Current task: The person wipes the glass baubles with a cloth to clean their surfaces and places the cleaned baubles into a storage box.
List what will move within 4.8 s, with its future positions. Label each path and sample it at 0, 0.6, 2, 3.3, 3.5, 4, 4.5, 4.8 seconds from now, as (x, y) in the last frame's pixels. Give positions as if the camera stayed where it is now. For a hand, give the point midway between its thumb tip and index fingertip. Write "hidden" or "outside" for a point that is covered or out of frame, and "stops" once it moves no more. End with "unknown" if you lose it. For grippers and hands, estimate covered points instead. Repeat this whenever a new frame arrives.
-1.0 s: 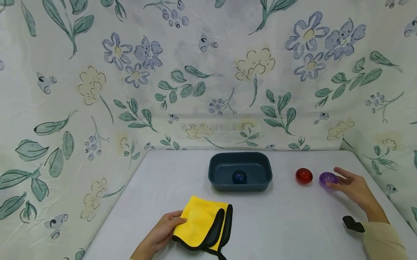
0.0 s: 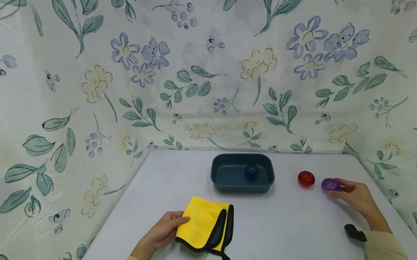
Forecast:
yellow cloth with black trim: (205, 225) (203, 214) (228, 177) (233, 181) (233, 181) (235, 187) (235, 191) (233, 192)
purple glass bauble: (331, 186) (326, 180) (261, 169) (243, 180) stops
left hand: (182, 213) (183, 200) (211, 167) (223, 170) (223, 171) (225, 176) (224, 180) (222, 180)
right hand: (318, 184) (314, 178) (251, 167) (233, 177) (233, 177) (234, 176) stops

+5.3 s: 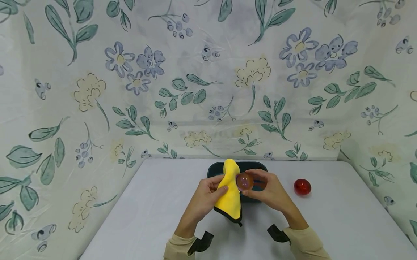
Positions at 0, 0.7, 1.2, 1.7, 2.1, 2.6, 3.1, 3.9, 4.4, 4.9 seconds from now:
purple glass bauble: (244, 182) (241, 188) (240, 191) (239, 188) (240, 183) (242, 180) (243, 183) (242, 188) (239, 192) (237, 193)
right hand: (232, 181) (228, 188) (227, 190) (228, 186) (229, 182) (231, 178) (231, 181) (228, 187) (226, 191) (225, 191)

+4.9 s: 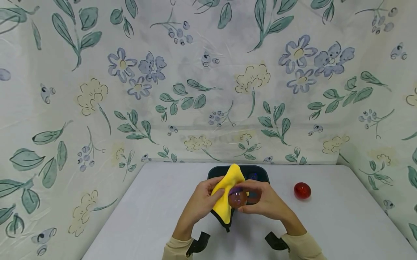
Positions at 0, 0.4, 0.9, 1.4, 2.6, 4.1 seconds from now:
yellow cloth with black trim: (226, 194) (229, 198) (231, 200) (231, 198) (230, 193) (223, 206)
purple glass bauble: (237, 197) (239, 190) (240, 187) (243, 184) (245, 190) (235, 194)
left hand: (216, 182) (219, 185) (220, 186) (220, 184) (219, 179) (214, 192)
right hand: (225, 196) (228, 189) (230, 185) (233, 182) (232, 189) (225, 192)

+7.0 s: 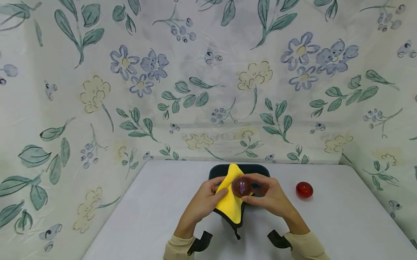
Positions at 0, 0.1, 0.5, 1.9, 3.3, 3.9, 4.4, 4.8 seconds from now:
purple glass bauble: (242, 187) (242, 184) (245, 180) (241, 194) (236, 194) (239, 188) (241, 188) (241, 191)
right hand: (231, 186) (232, 184) (236, 179) (228, 192) (225, 192) (229, 186) stops

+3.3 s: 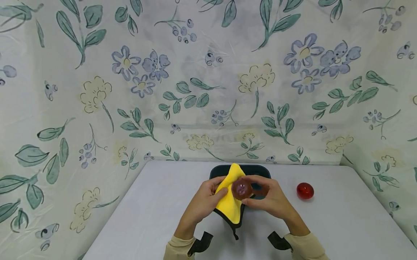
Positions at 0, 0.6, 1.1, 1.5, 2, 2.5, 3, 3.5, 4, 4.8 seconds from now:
purple glass bauble: (242, 189) (244, 184) (246, 184) (246, 186) (247, 187) (247, 191) (242, 196) (242, 193) (243, 187) (247, 182)
right hand: (231, 188) (234, 182) (235, 182) (235, 184) (234, 186) (234, 189) (230, 194) (230, 191) (233, 185) (237, 180)

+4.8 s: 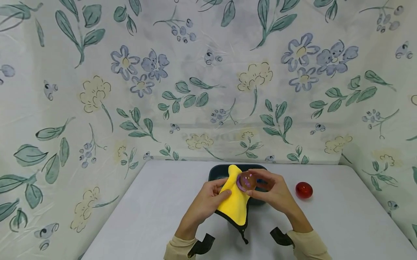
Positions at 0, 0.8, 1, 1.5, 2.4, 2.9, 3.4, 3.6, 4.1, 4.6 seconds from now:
yellow cloth with black trim: (233, 198) (230, 193) (229, 191) (227, 191) (230, 197) (232, 198) (232, 197) (230, 196) (230, 192) (228, 190)
purple glass bauble: (246, 181) (247, 185) (246, 187) (241, 193) (242, 190) (243, 185) (246, 183) (246, 185) (246, 187) (241, 194)
right hand: (237, 180) (235, 185) (234, 187) (229, 192) (231, 188) (234, 183) (235, 182) (235, 183) (234, 186) (227, 193)

